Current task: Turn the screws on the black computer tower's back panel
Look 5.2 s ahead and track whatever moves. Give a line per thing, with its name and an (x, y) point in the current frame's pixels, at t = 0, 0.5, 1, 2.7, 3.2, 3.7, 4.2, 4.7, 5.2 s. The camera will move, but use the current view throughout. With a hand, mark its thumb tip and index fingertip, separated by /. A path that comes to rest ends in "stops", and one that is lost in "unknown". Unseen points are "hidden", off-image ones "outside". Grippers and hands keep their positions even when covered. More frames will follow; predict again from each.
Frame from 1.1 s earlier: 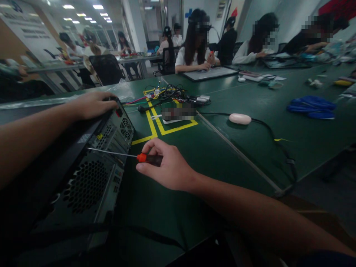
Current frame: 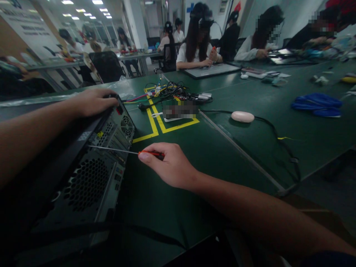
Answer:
right hand: (139, 155)/(140, 160) (138, 163)/(145, 157) (140, 155)/(141, 159) (139, 163)/(144, 156) (138, 158)/(140, 160) (141, 163)/(144, 156) (141, 163)/(145, 155) (139, 160)/(143, 155) (141, 165)/(144, 155)

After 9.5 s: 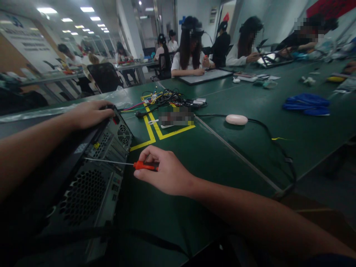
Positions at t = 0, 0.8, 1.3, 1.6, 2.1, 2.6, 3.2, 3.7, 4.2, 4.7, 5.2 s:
right hand: (134, 173)/(139, 165) (133, 172)/(139, 165) (131, 173)/(138, 165) (135, 173)/(140, 164) (133, 173)/(140, 164) (133, 173)/(139, 165) (133, 167)/(137, 165) (135, 172)/(141, 164) (135, 172)/(140, 164) (134, 166)/(137, 164) (136, 171)/(139, 163)

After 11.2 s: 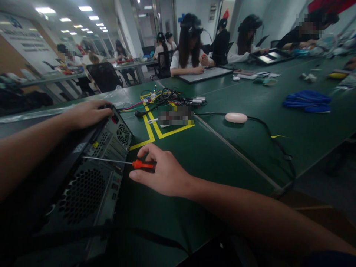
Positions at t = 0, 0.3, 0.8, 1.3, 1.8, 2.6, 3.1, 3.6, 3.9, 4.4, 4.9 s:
right hand: (130, 174)/(137, 162) (135, 172)/(139, 165) (133, 173)/(138, 164) (132, 172)/(137, 165) (131, 171)/(139, 164) (134, 172)/(138, 165) (133, 173)/(137, 165) (132, 171)/(136, 163) (132, 167)/(135, 163) (130, 176)/(137, 163) (134, 172)/(138, 165)

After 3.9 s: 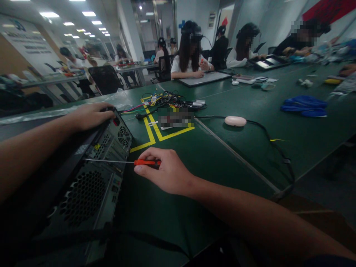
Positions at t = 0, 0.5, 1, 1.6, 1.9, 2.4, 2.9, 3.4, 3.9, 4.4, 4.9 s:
right hand: (134, 169)/(137, 165) (132, 177)/(139, 165) (136, 174)/(139, 166) (136, 175)/(140, 166) (135, 175)/(140, 166) (132, 172)/(137, 167) (134, 176)/(139, 165) (136, 174)/(140, 167) (136, 174)/(139, 166) (135, 174)/(139, 166) (132, 170)/(135, 169)

